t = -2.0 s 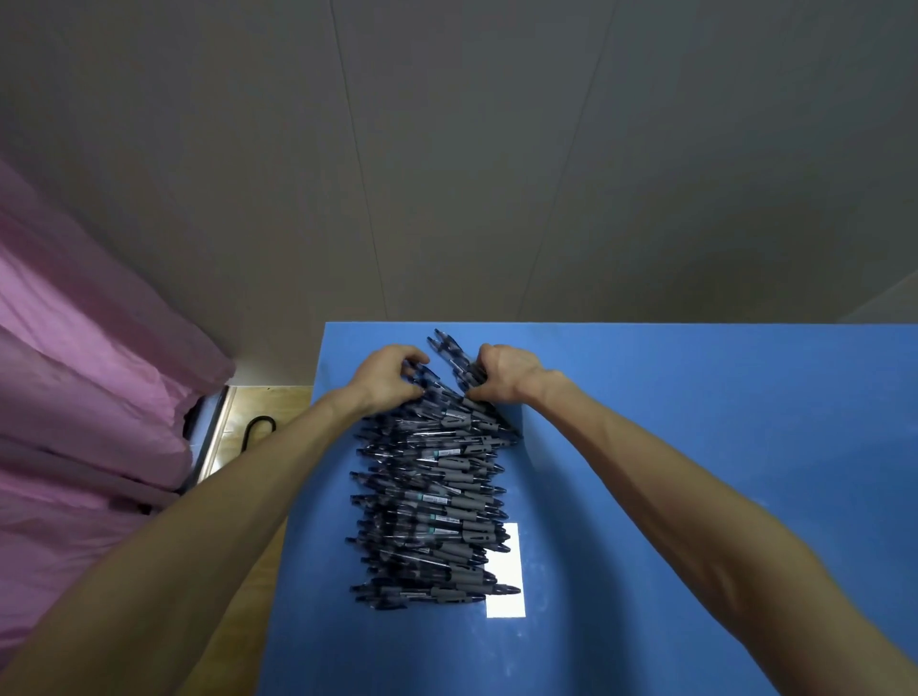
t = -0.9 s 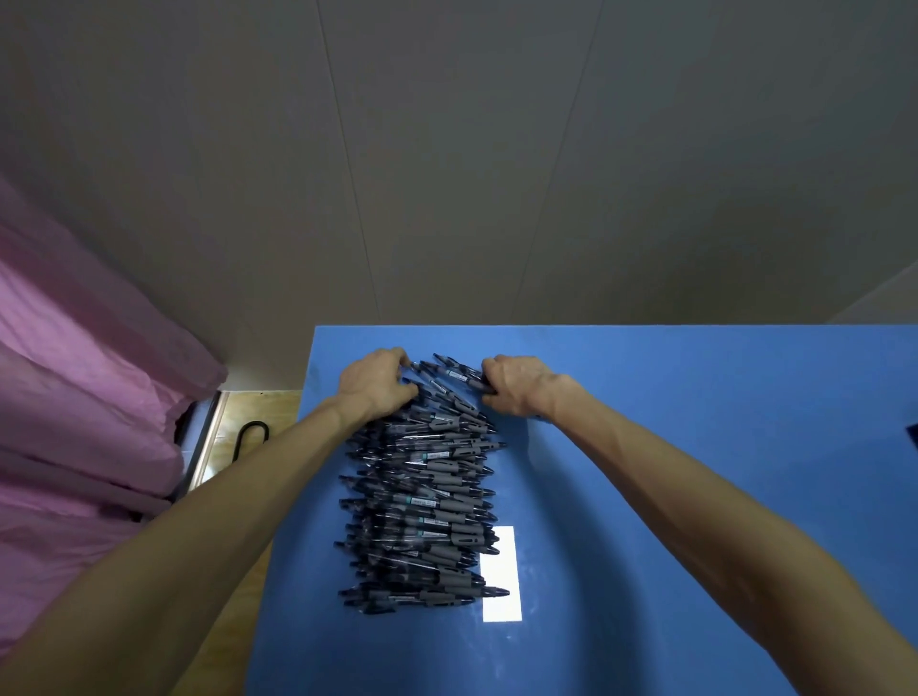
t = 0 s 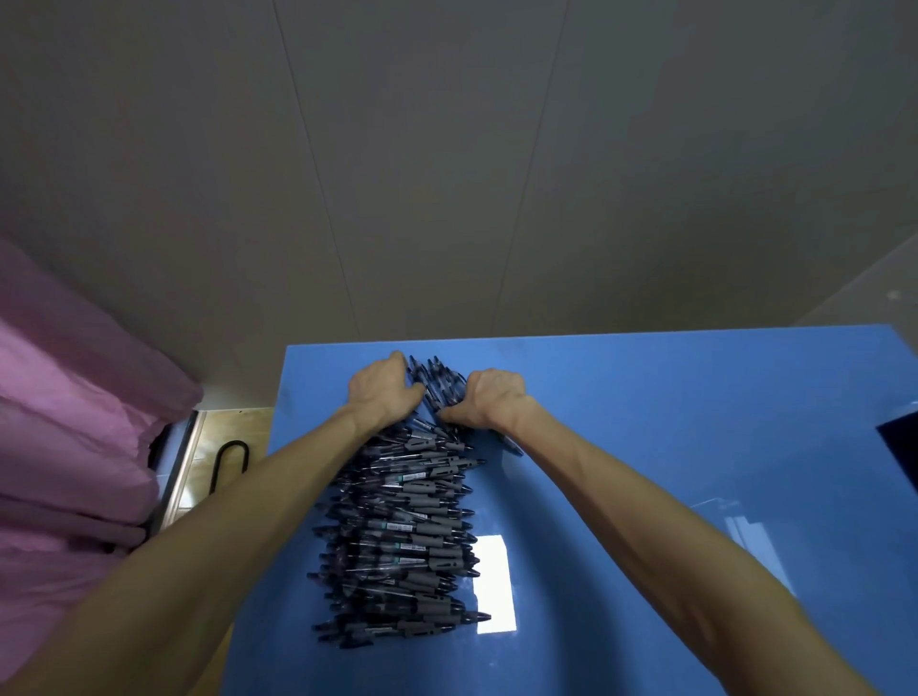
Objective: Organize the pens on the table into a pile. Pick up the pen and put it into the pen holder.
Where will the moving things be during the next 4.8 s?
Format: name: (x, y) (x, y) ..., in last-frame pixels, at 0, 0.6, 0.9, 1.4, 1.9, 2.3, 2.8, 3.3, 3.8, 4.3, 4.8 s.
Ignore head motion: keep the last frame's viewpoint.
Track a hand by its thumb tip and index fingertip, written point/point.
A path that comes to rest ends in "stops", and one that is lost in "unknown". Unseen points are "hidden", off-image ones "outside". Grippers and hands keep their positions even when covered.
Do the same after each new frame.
bunch of black pens: (462, 396) (505, 386) (537, 381) (568, 390) (636, 421) outside outside outside outside outside outside
bunch of black pens: (426, 387) (459, 389) (483, 374) (508, 357) (536, 359) (724, 486) outside outside outside outside outside
left hand: (417, 381)/(399, 369) (467, 372)/(427, 354) (490, 383)/(464, 358) (509, 362)/(500, 356) (563, 328)/(553, 340) (786, 446)/(756, 443) outside outside outside outside outside
right hand: (441, 408)/(476, 393) (493, 387)/(518, 399) (525, 381)/(549, 393) (561, 381)/(585, 403) (629, 402)/(633, 419) outside outside outside outside outside outside

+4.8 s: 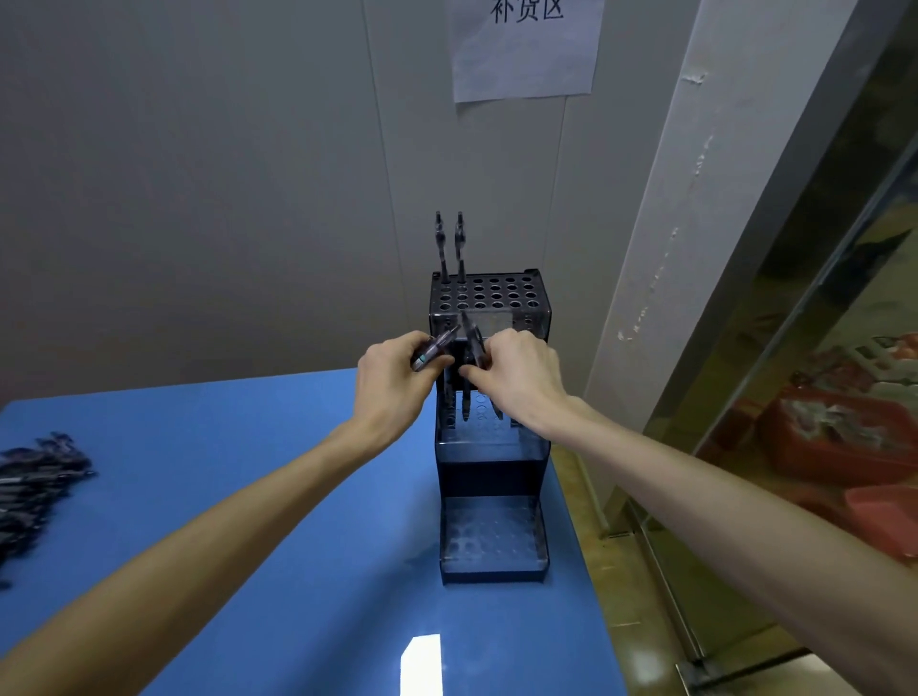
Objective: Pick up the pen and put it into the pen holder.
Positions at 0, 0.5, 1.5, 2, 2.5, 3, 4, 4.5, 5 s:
bunch of black pens: (478, 359) (472, 366) (508, 363) (505, 376) (471, 374) (466, 379) (463, 394) (463, 410) (463, 410)
bunch of black pens: (435, 352) (430, 359) (391, 396) (404, 365) (396, 334) (414, 343) (416, 353) (454, 326) (459, 351)
black pen: hidden hidden hidden hidden hidden hidden hidden (468, 318) (517, 354)
left hand: (447, 354)/(434, 361) (444, 362)/(432, 374) (413, 353)/(397, 380) (423, 338)/(421, 354) (445, 328)/(429, 332) (462, 350)/(442, 350) (437, 346)/(416, 373) (450, 328)/(450, 345) (475, 317)/(472, 296)
right hand: (459, 362)/(487, 378) (463, 369)/(483, 387) (509, 340)/(508, 371) (497, 349)/(492, 363) (470, 352)/(476, 353) (460, 360)/(468, 361) (458, 391)/(475, 393) (483, 307)/(479, 314) (528, 307)/(522, 305)

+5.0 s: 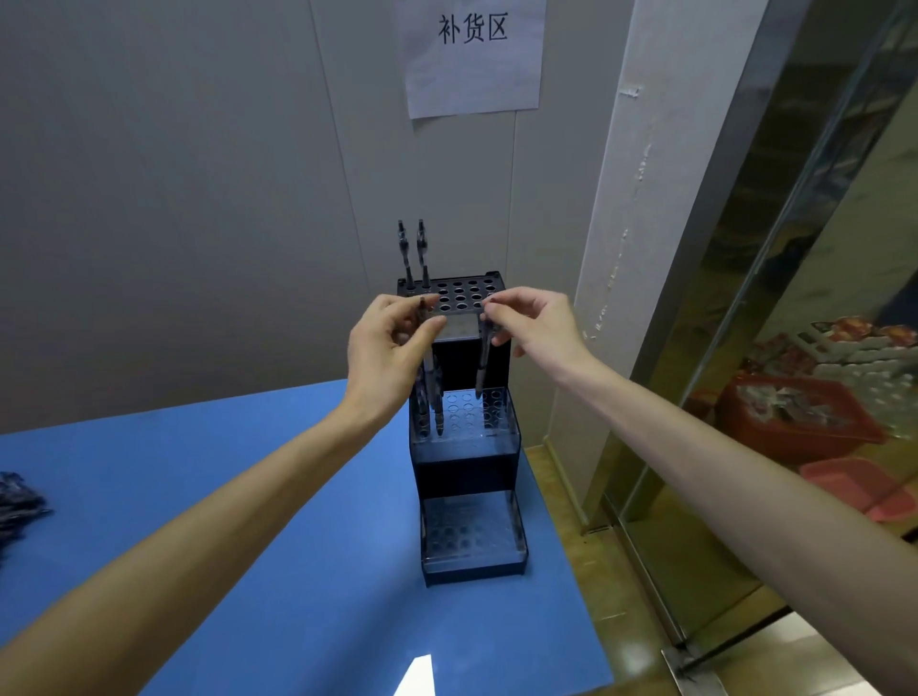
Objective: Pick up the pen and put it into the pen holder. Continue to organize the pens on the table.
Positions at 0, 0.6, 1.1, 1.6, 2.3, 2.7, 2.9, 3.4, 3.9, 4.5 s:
bunch of black pens: (427, 352) (451, 363) (449, 370) (448, 373) (449, 387) stops
black pen: (483, 352) (477, 362) (470, 375) (467, 377) (466, 376) (464, 376) (467, 377) (465, 396) (463, 398) (464, 417)
left hand: (440, 318)/(436, 298) (459, 340)/(457, 323) (455, 353)/(455, 334) (457, 354)/(457, 329) (446, 350)/(449, 350) (442, 359)/(443, 360) (438, 363)/(442, 359) (436, 371)/(441, 358) (430, 408)/(430, 353) (295, 527)/(262, 467)
right hand: (490, 307)/(485, 305) (478, 321)/(476, 312) (473, 338)/(470, 327) (471, 336)/(468, 326) (464, 336)/(465, 329) (462, 339)/(462, 332) (469, 335)/(469, 328) (465, 361)/(465, 356) (463, 362)/(467, 352) (416, 506)/(447, 423)

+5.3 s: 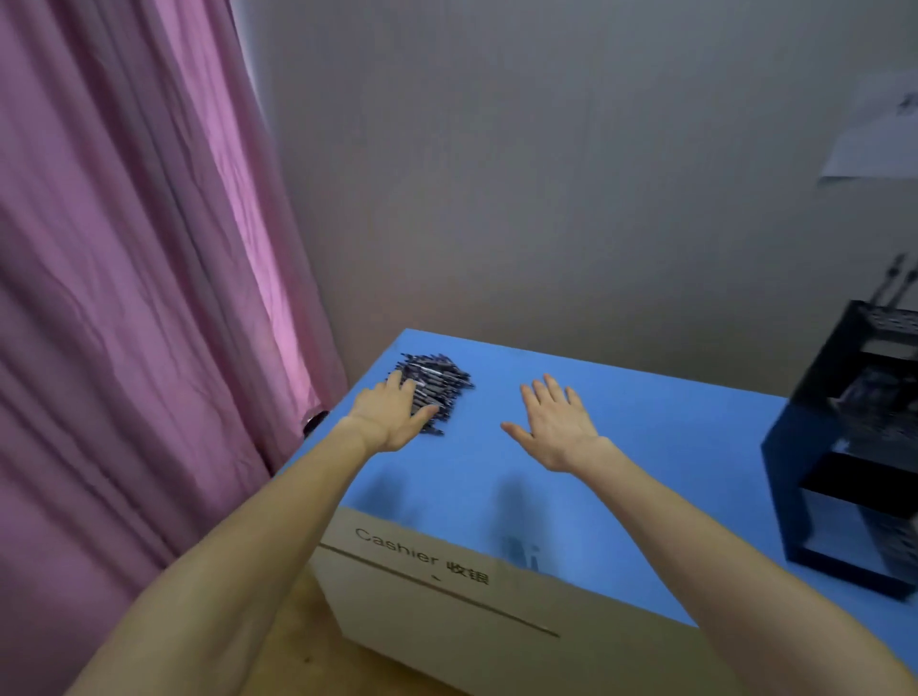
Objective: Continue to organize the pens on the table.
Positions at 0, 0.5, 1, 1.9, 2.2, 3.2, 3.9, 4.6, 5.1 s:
bunch of black pens: hidden hidden hidden (451, 354) (449, 355) (456, 353) (464, 356) (469, 360) (471, 358)
left hand: (432, 405)/(406, 384) (374, 367)/(375, 352) (405, 338)/(407, 330) (431, 353)/(440, 346) (420, 356)/(432, 351) (425, 360)/(439, 355) (429, 364)/(439, 358) (438, 360)/(454, 352) (442, 347)/(431, 343)
right hand: (506, 419)/(529, 381) (453, 375)/(466, 343) (460, 347)/(465, 343) (442, 357)/(457, 355) (448, 359)/(458, 353) (450, 359)/(467, 349) (459, 356)/(474, 352) (462, 357)/(476, 357) (467, 352)/(478, 357)

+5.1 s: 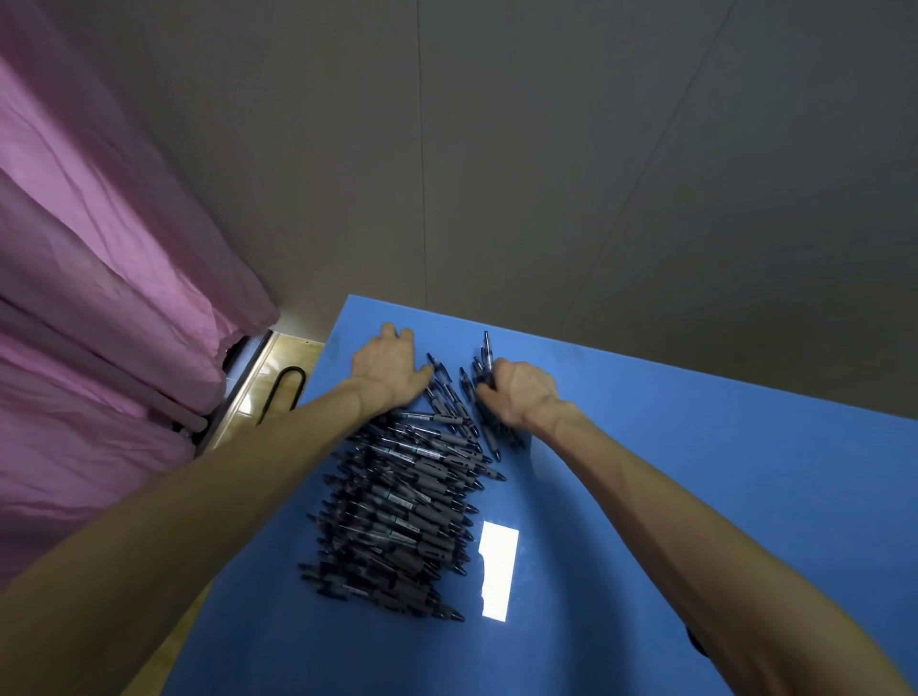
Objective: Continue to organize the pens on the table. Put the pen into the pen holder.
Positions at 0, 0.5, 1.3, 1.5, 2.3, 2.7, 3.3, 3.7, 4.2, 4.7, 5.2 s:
bunch of black pens: (491, 387) (492, 397) (500, 403) (503, 405) (546, 415) (569, 430) (567, 466) (616, 670) outside hidden hidden
bunch of black pens: (445, 393) (460, 389) (472, 397) (470, 396) (457, 374) (439, 372) (393, 429) (324, 624) outside outside hidden
left hand: (430, 363)/(404, 344) (467, 370)/(441, 351) (488, 379)/(468, 373) (483, 393)/(461, 391) (457, 358)/(451, 387) (435, 357)/(445, 376) (397, 404)/(402, 434) (337, 616)/(326, 670) outside outside unknown
right hand: (482, 378)/(502, 381) (474, 396)/(504, 388) (486, 396)/(510, 390) (486, 397)/(512, 391) (530, 403)/(546, 421) (556, 412)/(561, 433) (553, 422)/(575, 465) (613, 608)/(623, 683) outside unknown

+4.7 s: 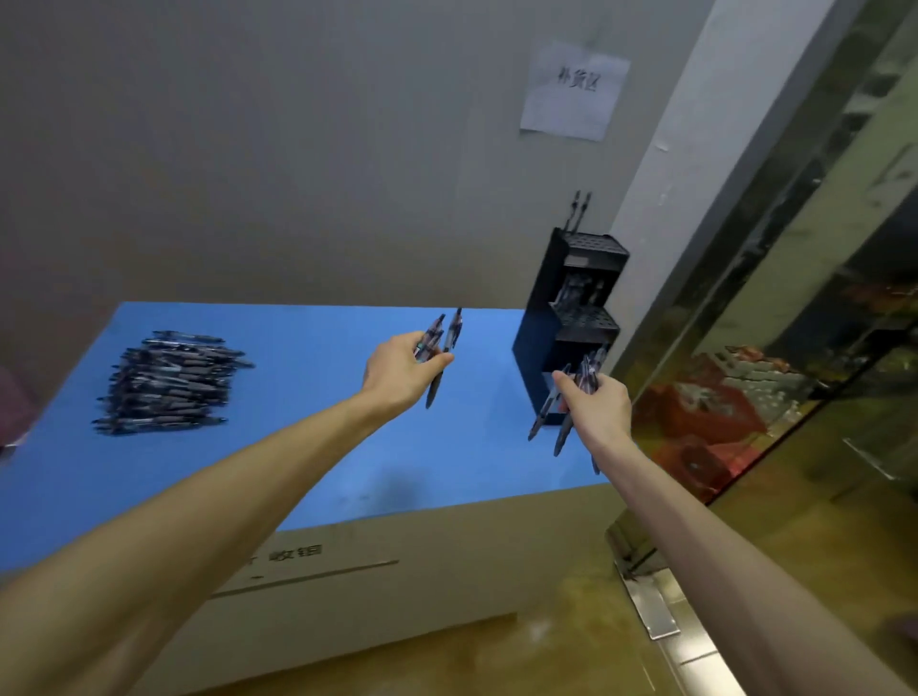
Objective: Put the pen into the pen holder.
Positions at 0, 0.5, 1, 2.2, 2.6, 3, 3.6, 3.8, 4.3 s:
bunch of black pens: (577, 395) (739, 364) (707, 291) (641, 264) (637, 265) (640, 266) (642, 266) (642, 267) (632, 272)
bunch of black pens: (436, 350) (601, 305) (621, 254) (609, 252) (613, 249) (616, 256) (607, 267) stops
left hand: (448, 354)/(437, 364) (614, 311)/(610, 314) (633, 258)/(627, 254) (614, 264)/(614, 261) (622, 255)/(619, 261) (623, 265)/(617, 271) (609, 283)/(603, 284) stops
right hand: (561, 371)/(564, 400) (727, 343)/(723, 365) (694, 276)/(695, 290) (631, 259)/(639, 273) (629, 258)/(636, 271) (630, 260)/(637, 273) (630, 263)/(641, 276) (630, 263)/(645, 277) (623, 268)/(634, 281)

